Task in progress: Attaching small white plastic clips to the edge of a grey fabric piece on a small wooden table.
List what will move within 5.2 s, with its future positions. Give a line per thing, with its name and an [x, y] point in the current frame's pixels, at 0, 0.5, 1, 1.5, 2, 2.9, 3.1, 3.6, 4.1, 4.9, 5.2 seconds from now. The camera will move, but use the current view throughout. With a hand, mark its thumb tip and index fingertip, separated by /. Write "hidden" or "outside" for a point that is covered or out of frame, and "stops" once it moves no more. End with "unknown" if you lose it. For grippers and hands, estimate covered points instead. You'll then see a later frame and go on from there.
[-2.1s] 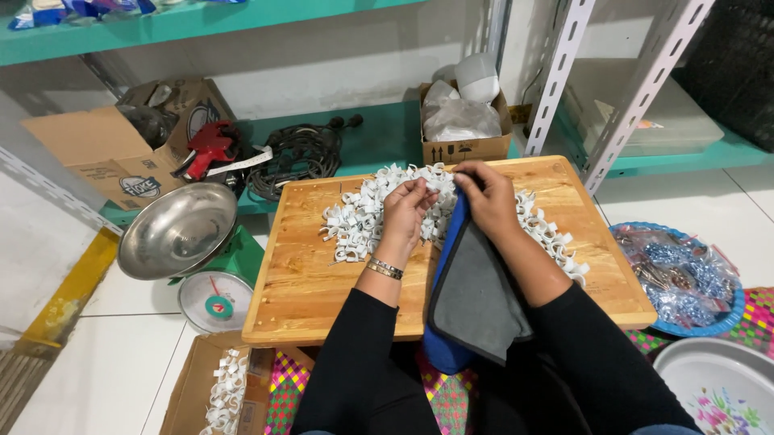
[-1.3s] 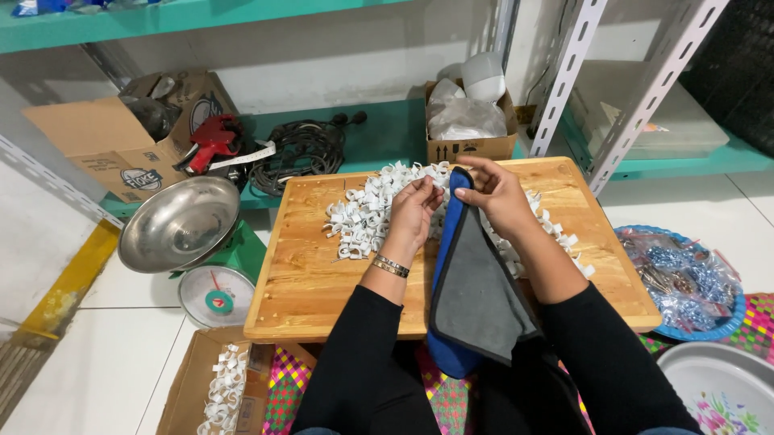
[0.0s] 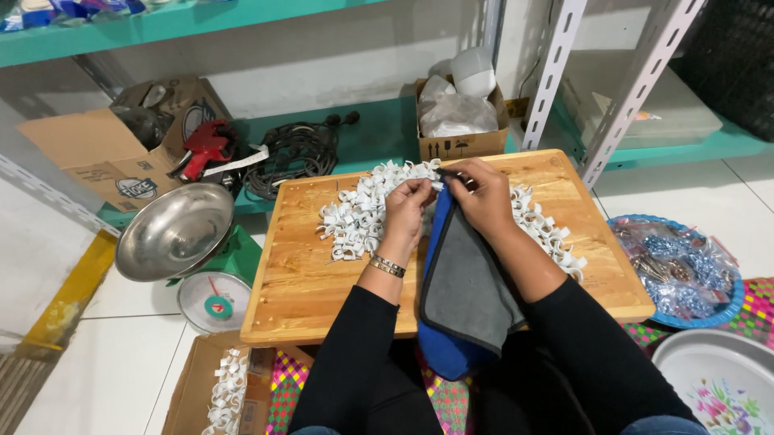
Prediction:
left hand: [432, 176]/[433, 179] [444, 183]/[442, 181] [441, 186]/[441, 191] stops

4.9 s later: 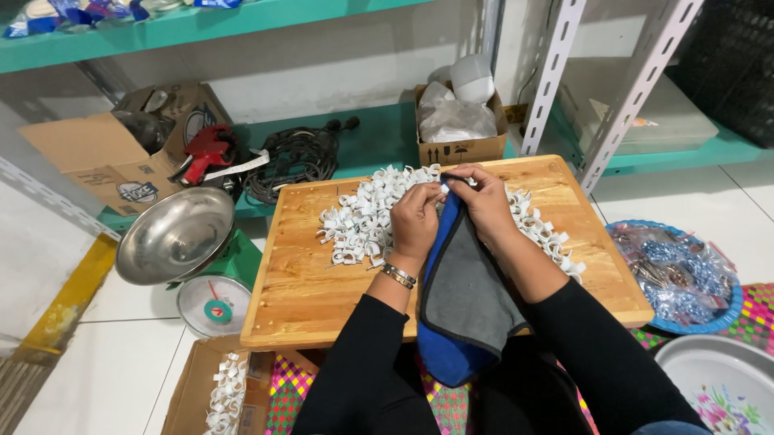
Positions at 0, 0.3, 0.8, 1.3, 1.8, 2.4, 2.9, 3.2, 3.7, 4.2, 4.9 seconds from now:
small white plastic clip: [444, 190] [443, 189] [439, 188] [439, 188] [443, 189] [437, 188] [445, 187] [429, 187] [429, 188] [428, 190] [416, 199]
left hand: [440, 187]/[440, 195] [439, 188]/[440, 197] [440, 189]/[439, 196] [442, 190]/[439, 195] [442, 189]/[439, 195] [440, 191]/[438, 196] [442, 188]/[439, 194] [431, 185]/[426, 190] [426, 183]/[425, 190] [423, 185]/[421, 193] [407, 186]/[407, 193]

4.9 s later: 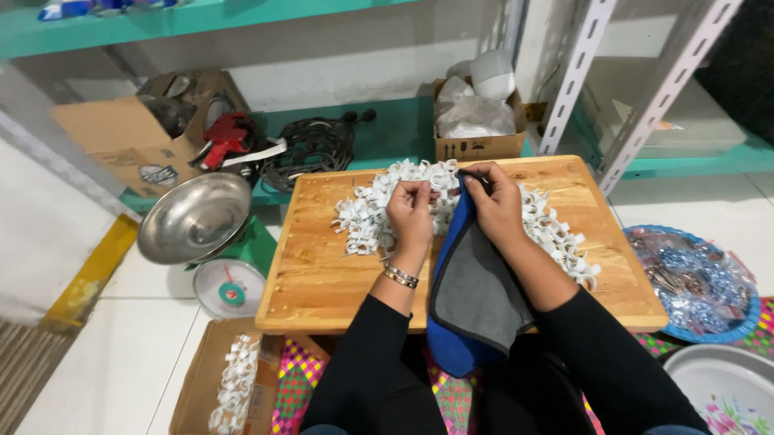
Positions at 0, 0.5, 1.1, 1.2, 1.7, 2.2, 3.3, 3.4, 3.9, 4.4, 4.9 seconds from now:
grey and blue cloth: [474, 285] [415, 348] [304, 403] [306, 405] [313, 410] [391, 358] [466, 308] [467, 307] [473, 296] stops
small white plastic clip: [434, 193] [358, 273] [220, 374] [219, 378] hidden hidden hidden hidden hidden hidden hidden
small white plastic clip: hidden hidden hidden hidden hidden hidden hidden [417, 209] [457, 178] [458, 183] [458, 187]
left hand: [426, 180]/[426, 187] [347, 274]/[350, 277] [213, 380]/[213, 377] [210, 387]/[209, 379] [233, 370]/[232, 359] [368, 282]/[371, 267] [422, 249]/[417, 239] [428, 242]/[423, 240] [459, 175]/[456, 173] [454, 184]/[457, 182] [454, 189]/[455, 186]
right hand: [467, 180]/[464, 171] [371, 269]/[366, 257] [235, 364]/[229, 360] [234, 364]/[229, 362] [244, 365]/[235, 364] [385, 271]/[374, 261] [452, 210]/[445, 209] [457, 206]/[450, 205] [469, 173]/[462, 166] [462, 183]/[465, 173] [462, 186]/[466, 179]

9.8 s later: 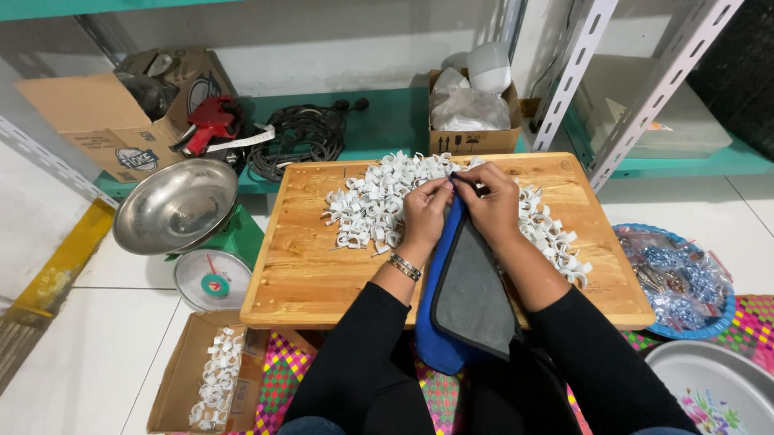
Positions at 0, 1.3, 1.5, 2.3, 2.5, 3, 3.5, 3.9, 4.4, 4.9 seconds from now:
small white plastic clip: [450, 180] [452, 191] [453, 191] [439, 182] [440, 179] [444, 185] [440, 180] [452, 191] [445, 191] [451, 199]
left hand: [449, 185]/[452, 178] [450, 187]/[453, 188] [453, 189]/[454, 192] [438, 180]/[443, 182] [435, 181]/[444, 186] [442, 179]/[451, 182] [431, 173]/[439, 175] [446, 182]/[454, 185] [442, 183]/[444, 190] [449, 191]/[449, 196]

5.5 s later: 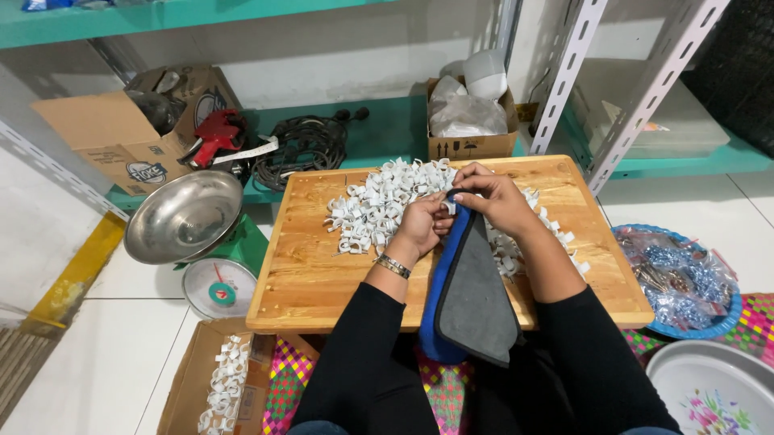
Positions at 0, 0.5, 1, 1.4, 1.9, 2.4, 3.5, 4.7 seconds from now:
small white plastic clip: [449, 208] [446, 203] [441, 189] [443, 188] [441, 188] [439, 186] [451, 191] [450, 192]
left hand: [447, 195]/[448, 200] [445, 194]/[446, 198] [441, 186]/[438, 195] [434, 182]/[442, 194] [433, 182]/[443, 193] [428, 180]/[437, 189] [452, 195]/[452, 188] [449, 194]/[451, 188]
right hand: [453, 197]/[451, 192] [454, 197]/[453, 190] [451, 191]/[454, 182] [450, 189]/[453, 181] [450, 189]/[453, 181] [449, 189]/[450, 183] [457, 179]/[460, 174] [455, 180]/[455, 175]

